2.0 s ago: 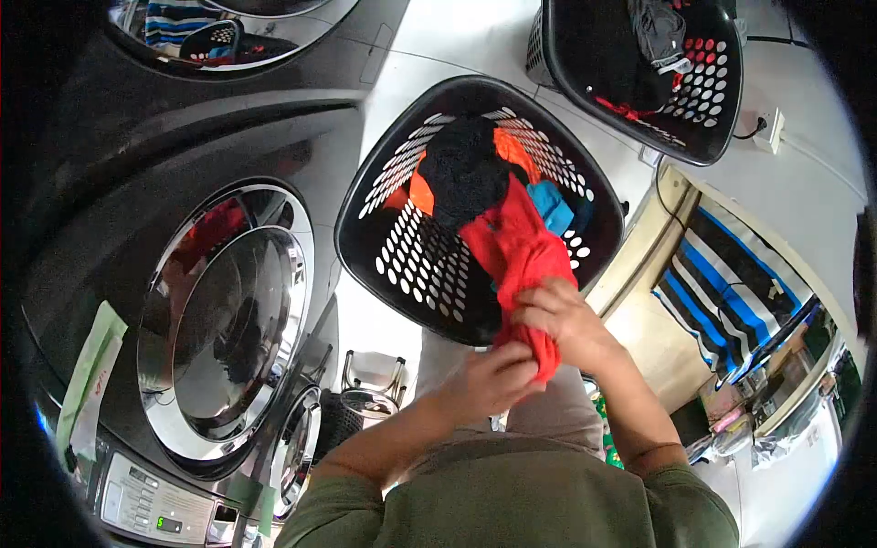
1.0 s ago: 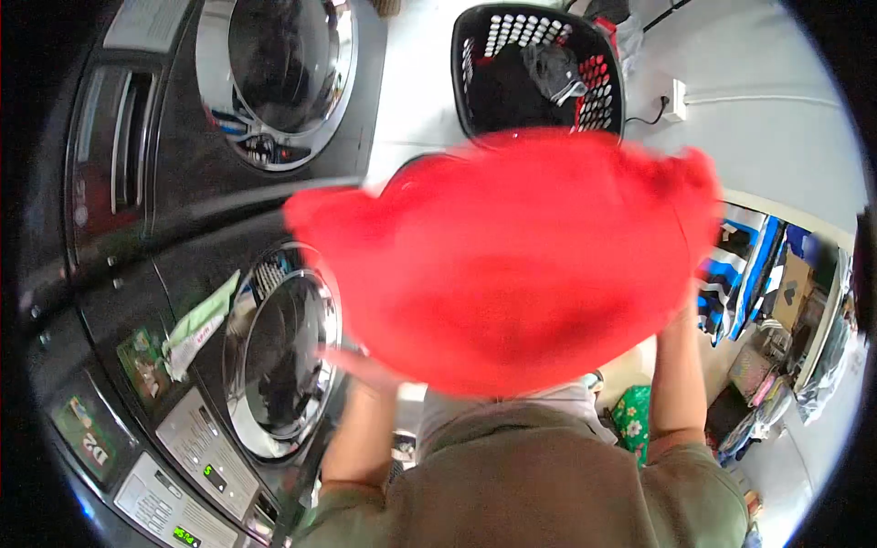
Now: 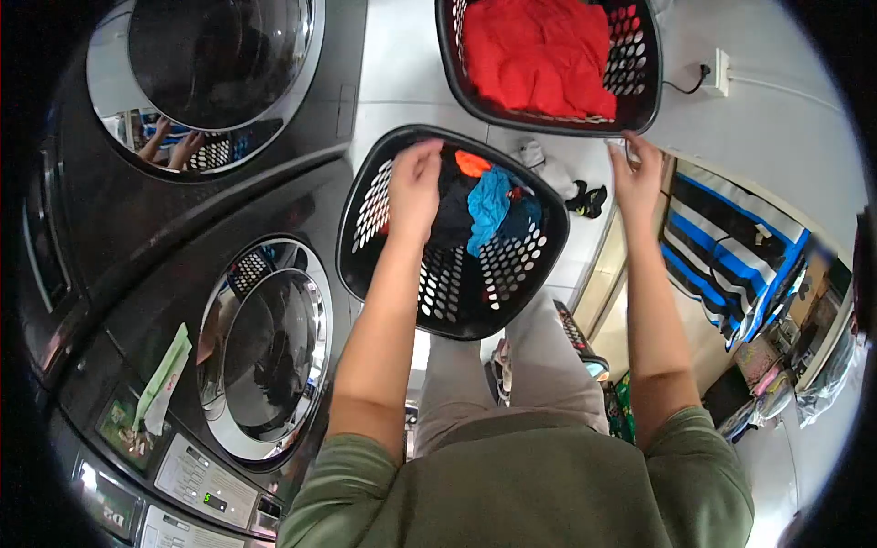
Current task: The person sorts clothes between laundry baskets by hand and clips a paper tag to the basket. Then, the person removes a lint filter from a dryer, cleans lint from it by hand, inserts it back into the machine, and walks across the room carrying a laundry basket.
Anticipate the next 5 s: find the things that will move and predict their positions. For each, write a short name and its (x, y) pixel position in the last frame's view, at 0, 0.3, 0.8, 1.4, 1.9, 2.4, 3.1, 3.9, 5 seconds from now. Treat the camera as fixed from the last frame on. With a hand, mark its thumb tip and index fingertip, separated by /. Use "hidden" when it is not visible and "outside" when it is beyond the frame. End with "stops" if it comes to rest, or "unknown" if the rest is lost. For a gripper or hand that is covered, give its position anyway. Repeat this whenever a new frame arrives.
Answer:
bright blue garment: (488, 205) (487, 197) (595, 221) (577, 50) stops
black garment: (452, 205) (452, 205) (452, 205) (428, 236) (441, 277) (463, 353) (498, 160) (539, 100) (539, 100)
neon orange shorts: (470, 163) (470, 163) (470, 163) (470, 163) (470, 163) (470, 163) (470, 163) (444, 194) (607, 164)
left hand: (437, 157)/(439, 149) (430, 259)/(432, 255) (423, 203)/(415, 193) (387, 270)/(390, 258) (377, 353)/(380, 333) (433, 489)/(432, 433) (285, 133)/(302, 106) (423, 223)/(426, 220) (527, 369)/(551, 284)
right hand: (606, 147)/(616, 138) (464, 226)/(466, 219) (628, 177)/(642, 155) (444, 222)/(444, 204) (554, 260)/(555, 244) (531, 331)/(552, 260) (748, 162)/(730, 145) (453, 203)/(451, 198) (724, 219)/(742, 166)

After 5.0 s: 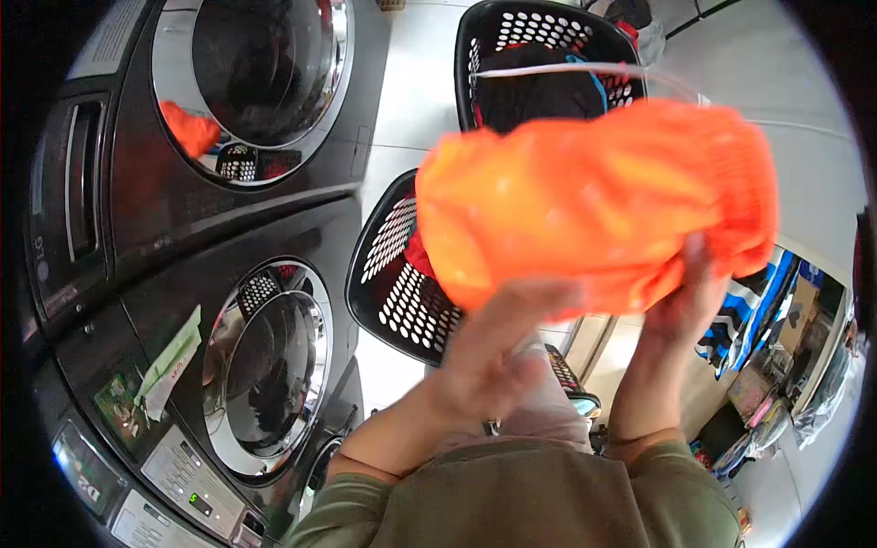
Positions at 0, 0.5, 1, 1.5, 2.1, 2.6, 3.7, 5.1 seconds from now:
neon orange shorts: (596, 205) (547, 97) stops
red shirt: (418, 253) (451, 239) (477, 276) (452, 225) (623, 100) (706, 233) (619, 194) (524, 116)
left hand: (537, 339)/(552, 277) (445, 248)/(422, 232) (474, 330)/(483, 323) (366, 224)/(386, 189) (226, 152)/(340, 90) (65, 226)/(218, 19) unknown
right hand: (684, 226)/(701, 187) (513, 219)/(517, 206) (495, 279)/(479, 258) (623, 232)/(603, 197) (834, 173)/(825, 138) (810, 343)/(828, 310) (773, 227)/(742, 125) (447, 254)/(444, 259)

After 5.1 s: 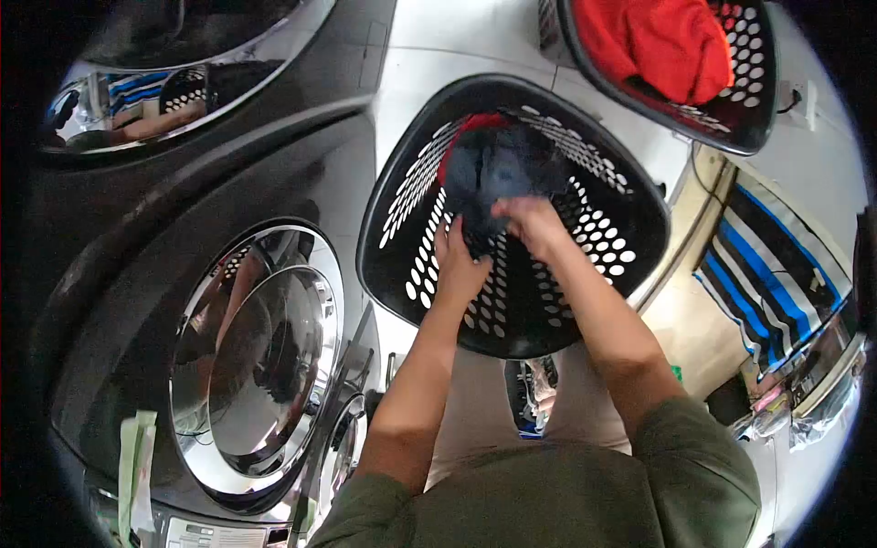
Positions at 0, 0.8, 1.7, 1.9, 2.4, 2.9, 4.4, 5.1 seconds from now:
black perforated laundry basket: (510, 216) (510, 216) (510, 216) (510, 216) (510, 216) (472, 187) (518, 188) (518, 188)
dark grey garment: (500, 175) (641, 423) hidden hidden (683, 45) (678, 80) stops
black and grey underwear: hidden (512, 212) (512, 212) (512, 212) (512, 212) (468, 159) (657, 49) (657, 49)
small red garment: (466, 133) (466, 133) (466, 133) (466, 133) (466, 133) (466, 133) (482, 151) (755, 326)
left hand: (483, 254)/(463, 223) (605, 495)/(675, 324) (738, 467)/(764, 433) (625, 404)/(628, 380) (438, 333)/(399, 324) (344, 230)/(325, 234) (504, 122)/(512, 116) unknown
right hand: (508, 207)/(503, 212) outside/(701, 534) unknown

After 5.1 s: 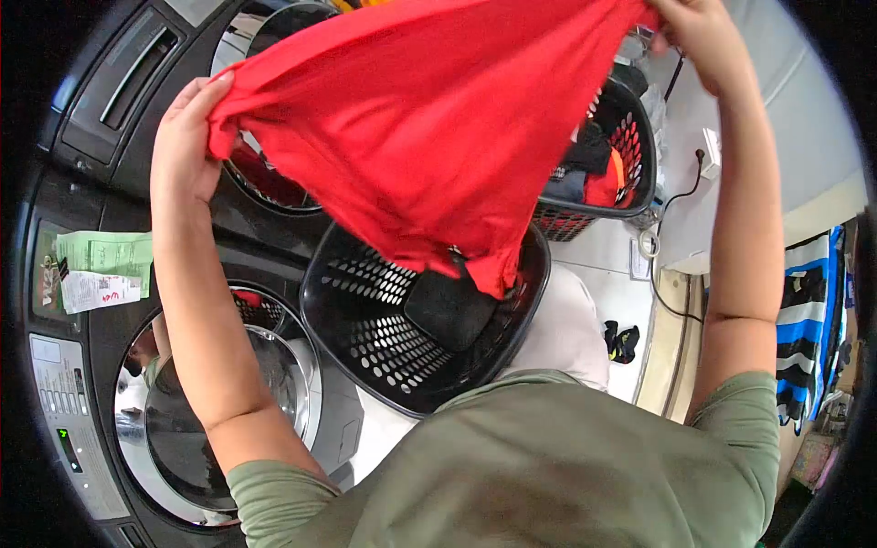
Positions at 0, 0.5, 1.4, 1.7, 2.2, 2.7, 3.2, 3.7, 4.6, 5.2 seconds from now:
small red garment: (432, 123) (495, 165) (535, 121) (541, 98) (549, 117) stops
dark ankle sock: hidden hidden hidden hidden (610, 330) (607, 256) (586, 272) (582, 273) (584, 295) (596, 280)
dark ankle sock: hidden hidden hidden hidden hidden hidden (651, 317) (651, 317) (634, 291) (673, 281)
white socks with black stripe: hidden hidden hidden hidden (602, 304) (602, 304) (657, 260) (601, 162) (579, 159) (579, 159)
left hand: (227, 78)/(232, 82) (411, 238)/(421, 165) outside (699, 100)/(675, 64) (607, 286)/(611, 267) (604, 254)/(594, 255) (562, 281)/(562, 272) (558, 282)/(558, 274) (573, 340)/(568, 333) (609, 248)/(601, 247)
right hand: outside (614, 215)/(612, 187) outside (674, 85)/(663, 74) (603, 322)/(604, 327) (593, 308)/(604, 294) (671, 268)/(668, 244) (645, 192)/(660, 176) (637, 293)/(640, 270) (687, 277)/(681, 267)

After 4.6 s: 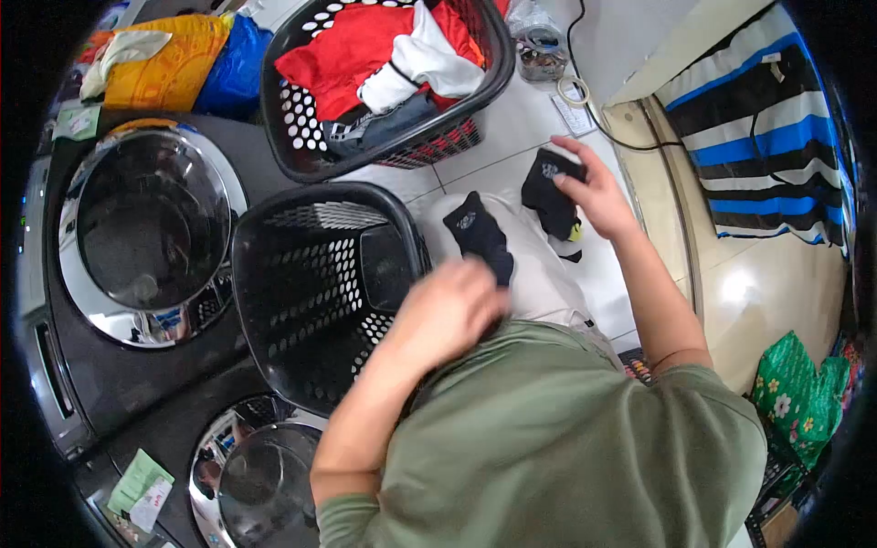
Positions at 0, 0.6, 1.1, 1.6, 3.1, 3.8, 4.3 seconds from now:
black perforated laundry basket: (333, 290) (333, 290) (333, 290) (333, 290) (327, 301) (318, 308) (374, 445)
black perforated laundry basket: (388, 79) (388, 79) (388, 79) (388, 79) (388, 79) (353, 64) (375, 52)
dark ankle sock: (480, 238) (471, 222) (499, 204) (432, 147) outside hidden hidden
dark ankle sock: (551, 189) (583, 166) (518, 223) (433, 181) outside hidden hidden
left hand: (493, 304)/(484, 296) (462, 173)/(456, 174) (505, 200)/(503, 196) (397, 152)/(402, 149) (428, 380)/(400, 335) (352, 402)/(329, 427) (532, 494)/(514, 486)
right hand: (563, 181)/(552, 150) (610, 142)/(595, 129) (514, 222)/(516, 188) (429, 225)/(470, 207) outside (431, 134)/(413, 128) (467, 117)/(464, 120)

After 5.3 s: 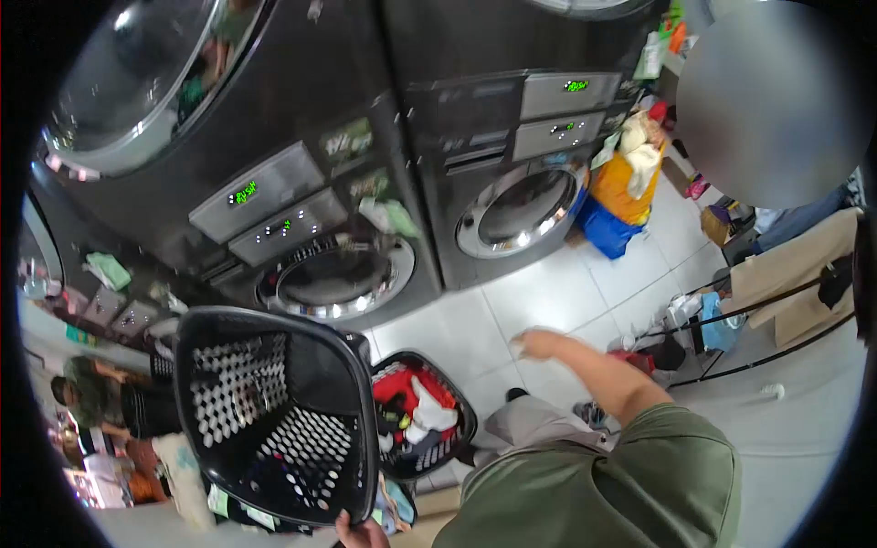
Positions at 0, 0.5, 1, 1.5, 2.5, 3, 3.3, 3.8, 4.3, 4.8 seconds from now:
black perforated laundry basket: (278, 415) (425, 336) (530, 272) (519, 301) (530, 287) stops
green and white paper tag with clip: (650, 55) (648, 55) (682, 50) (685, 52) (693, 57) (685, 58) (702, 63) (666, 60) (636, 203) (447, 383)
left hand: (343, 511)/(340, 504) (480, 456)/(471, 443) (548, 363)/(535, 359) (536, 352)/(528, 349) (505, 426)/(498, 424) (505, 401)/(498, 401) (606, 134)/(607, 115) (660, 41)/(665, 23) (584, 250)/(577, 242) (436, 458)/(441, 455)
right hand: (521, 356)/(511, 343) (659, 34)/(669, 35) (676, 26)/(670, 22) (656, 29)/(650, 23) (690, 24)/(674, 18) (684, 17)/(676, 9) (690, 19)/(683, 10) (685, 31)/(680, 23) (642, 178)/(631, 179) (444, 370)/(433, 368)

